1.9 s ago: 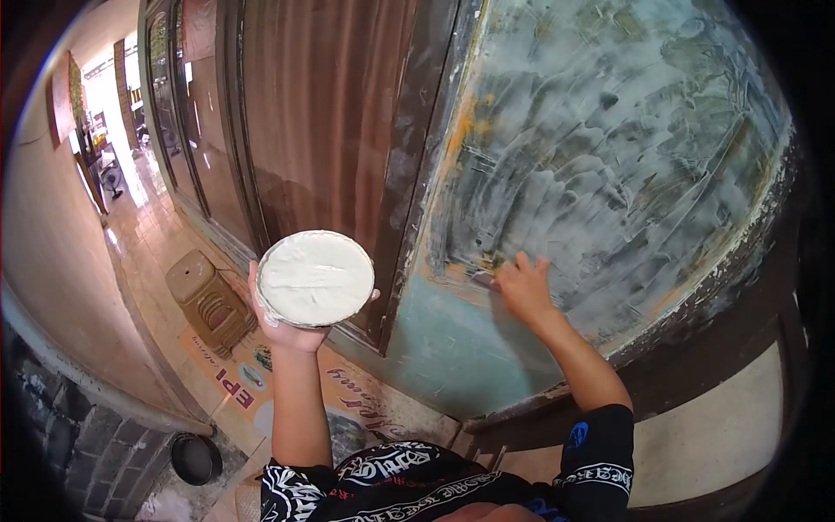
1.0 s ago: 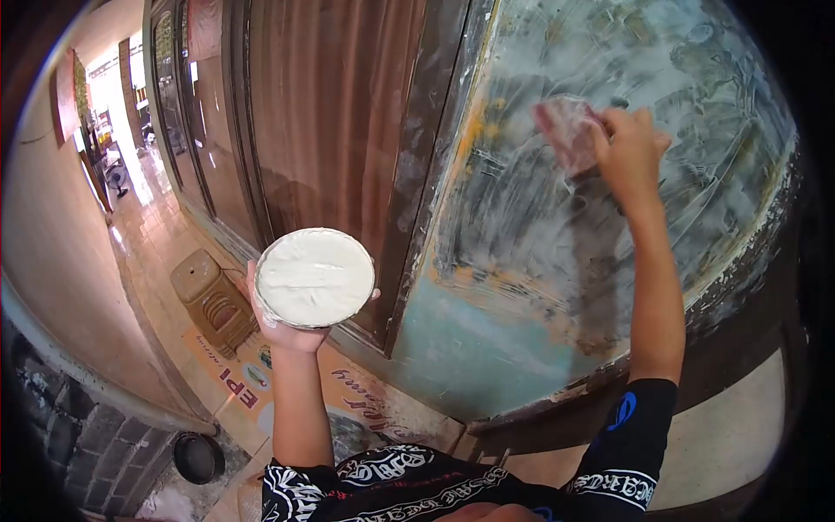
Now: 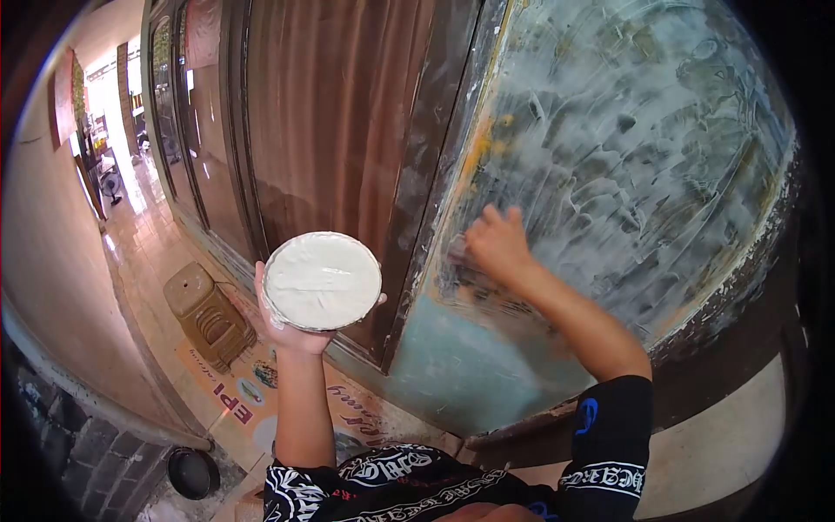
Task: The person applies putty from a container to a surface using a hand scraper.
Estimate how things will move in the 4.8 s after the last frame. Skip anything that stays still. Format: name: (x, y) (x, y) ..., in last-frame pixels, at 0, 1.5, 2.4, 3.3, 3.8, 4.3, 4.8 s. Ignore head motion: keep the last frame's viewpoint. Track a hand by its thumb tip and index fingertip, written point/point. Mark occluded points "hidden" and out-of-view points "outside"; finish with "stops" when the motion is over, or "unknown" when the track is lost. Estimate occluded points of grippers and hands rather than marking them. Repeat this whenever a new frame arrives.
round container of white putty: (322, 281) (351, 278) (422, 317) (496, 393) (490, 400) (487, 384) (474, 396)
red plastic hand scraper: (461, 248) (683, 84) (563, 251) (496, 334) (524, 345) (534, 354) (528, 375)
left hand: (257, 266)/(308, 237) (281, 263)/(335, 233) (358, 293)/(413, 273) (450, 360)/(499, 352) (448, 366)/(496, 361) (459, 338)/(502, 348) (452, 350)/(497, 367)
right hand: (472, 247)/(477, 242) (699, 82)/(701, 89) (601, 228)/(595, 231) (518, 318)/(512, 322) (549, 329)/(541, 328) (558, 351)/(549, 342) (548, 380)/(542, 371)

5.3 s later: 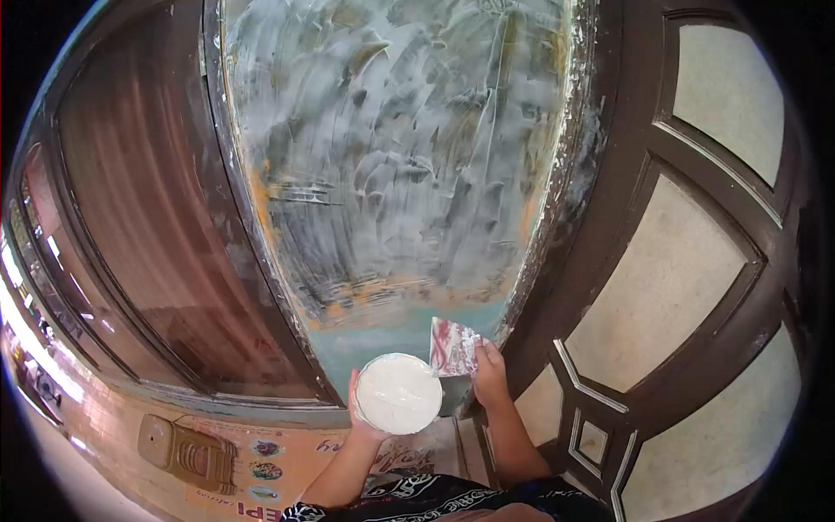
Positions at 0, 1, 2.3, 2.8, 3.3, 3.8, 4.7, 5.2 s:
round container of white putty: (398, 393) (485, 343) (484, 332) (489, 333) (472, 316) (467, 283) (481, 256) hidden
red plastic hand scraper: (454, 347) (501, 294) (488, 289) (483, 300) (471, 271) (475, 219) (525, 19) (528, 31)
left hand: (354, 370)/(406, 359) (431, 308)/(485, 287) (423, 296)/(480, 276) (432, 290)/(484, 274) (416, 275)/(471, 263) (412, 245)/(472, 235) (424, 231)/(483, 219) unknown
right hand: (474, 342)/(464, 340) (499, 257)/(495, 264) (477, 260)/(467, 254) (466, 269)/(457, 263) (458, 234)/(449, 231) (474, 185)/(470, 185) outside (543, 6)/(544, 6)

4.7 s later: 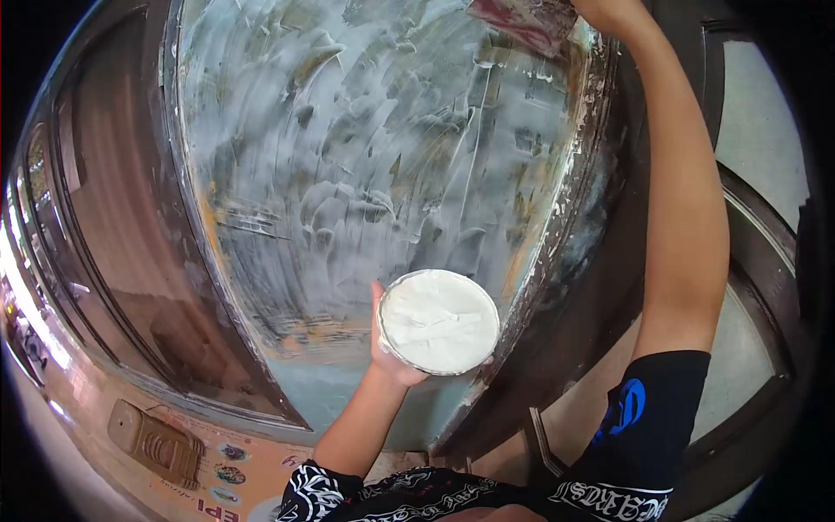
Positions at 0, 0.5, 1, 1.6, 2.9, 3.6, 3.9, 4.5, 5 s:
round container of white putty: (438, 322) hidden hidden (412, 332) (406, 340) (395, 345) (374, 339) (378, 340) (371, 337)
red plastic hand scraper: (527, 18) (529, 34) (522, 35) (547, 11) (489, 111) (527, 41) (467, 135) (476, 134) (497, 102)
right hand: outside outside/(552, 1) (543, 3)/outside outside (499, 80)/(506, 69) (545, 13)/(553, 13) (478, 97)/(483, 88) (481, 106)/(486, 94) (508, 68)/(513, 62)

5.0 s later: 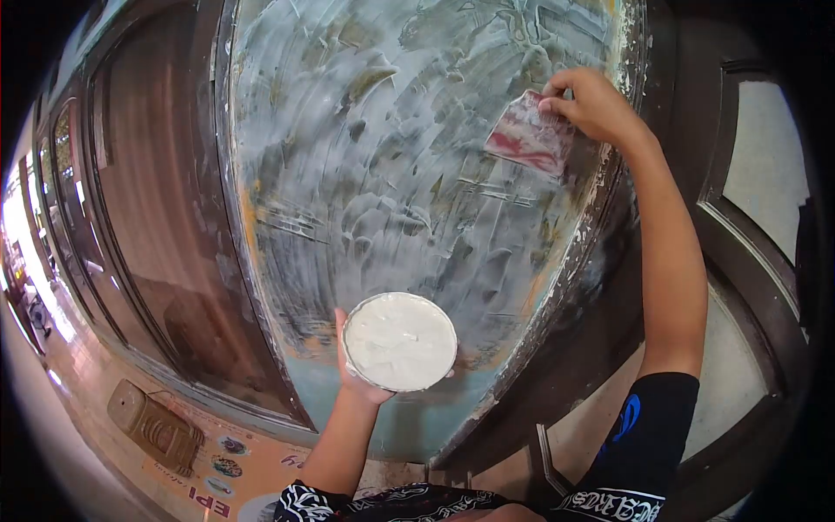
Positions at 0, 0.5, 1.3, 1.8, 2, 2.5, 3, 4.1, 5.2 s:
round container of white putty: (399, 342) (377, 341) (359, 345) (354, 350) (360, 350) (358, 354) (360, 357) (331, 377) (330, 430)
red plastic hand scraper: (532, 134) (493, 172) (505, 131) (483, 171) (473, 186) (485, 179) (510, 172) (520, 177) (380, 405)
left hand: (337, 312)/(402, 299) (310, 315)/(376, 297) (295, 318)/(364, 298) (293, 323)/(354, 305) (298, 322)/(363, 306) (297, 326)/(361, 310) (302, 326)/(365, 312) (271, 346)/(337, 332) (284, 394)/(337, 391)
right hand: (545, 104)/(549, 98) (501, 153)/(507, 140) (529, 108)/(531, 105) (507, 144)/(513, 139) (488, 161)/(499, 154) (504, 156)/(513, 151) (530, 152)/(538, 146) (546, 163)/(554, 161) (394, 383)/(385, 380)

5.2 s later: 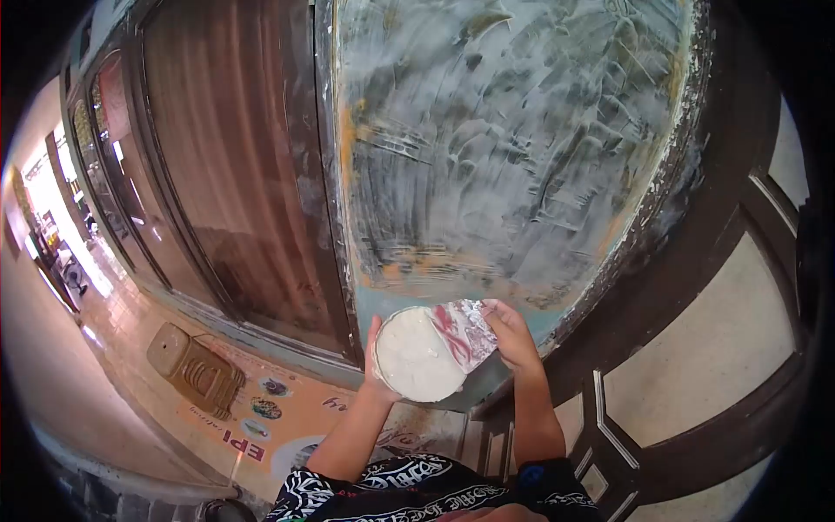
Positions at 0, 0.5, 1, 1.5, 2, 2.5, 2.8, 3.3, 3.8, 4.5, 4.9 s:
round container of white putty: (420, 354) (431, 373) (415, 377) (385, 326) (362, 323) (381, 332) (400, 326) (419, 326) (419, 326) (430, 321) (467, 305)
red plastic hand scraper: (466, 331) (465, 313) (457, 315) (449, 300) (401, 305) (403, 308) (428, 301) (441, 302) (445, 300) (458, 292) (542, 212)
left hand: (374, 315)/(431, 312) (387, 336)/(433, 331) (370, 342)/(416, 337) (335, 303)/(385, 288) (310, 299)/(356, 281) (333, 300)/(384, 286) (354, 290)/(408, 280) (375, 287)/(430, 280) (378, 284)/(438, 279) (389, 276)/(448, 272) (421, 264)/(484, 265)
right hand: (482, 309)/(472, 306) (486, 304)/(480, 302) (472, 312)/(467, 303) (472, 293)/(471, 281) (418, 273)/(409, 262) (415, 272)/(406, 264) (436, 268)/(424, 256) (450, 267)/(442, 258) (456, 267)/(451, 264) (473, 258)/(466, 254) (561, 198)/(560, 192)

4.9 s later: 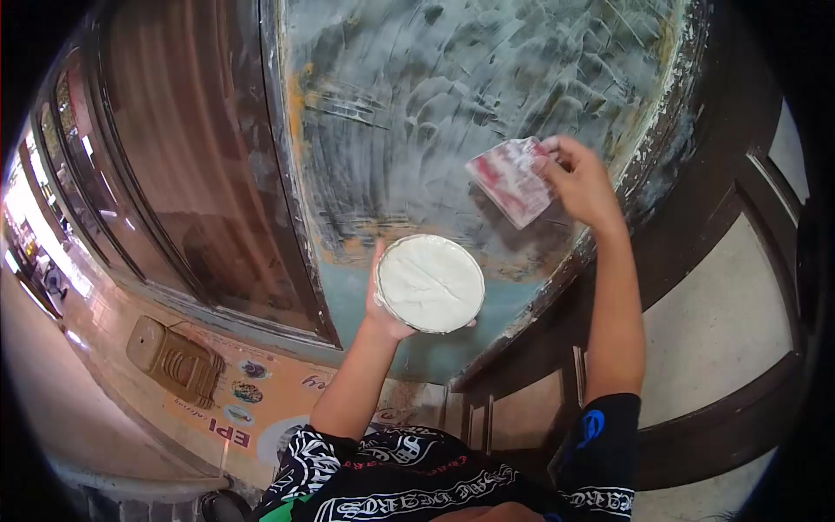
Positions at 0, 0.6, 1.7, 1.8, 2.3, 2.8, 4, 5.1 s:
round container of white putty: (431, 283) (439, 276) (401, 290) (397, 289) (390, 291) (384, 295) (375, 301) (372, 304)
red plastic hand scraper: (514, 179) (556, 139) (566, 130) (571, 130) (553, 141) (531, 181) (506, 221) (520, 237)
left hand: (377, 240)/(448, 238) (388, 234)/(456, 233) (349, 247)/(413, 242) (345, 248)/(408, 242) (337, 254)/(395, 247) (333, 259)/(393, 250) (324, 265)/(382, 257) (322, 267)/(382, 260)
right hand: (535, 163)/(535, 157) (575, 128)/(579, 120) (588, 128)/(591, 118) (597, 127)/(599, 117) (582, 135)/(581, 126) (557, 170)/(562, 162) (529, 213)/(532, 203) (540, 233)/(544, 226)

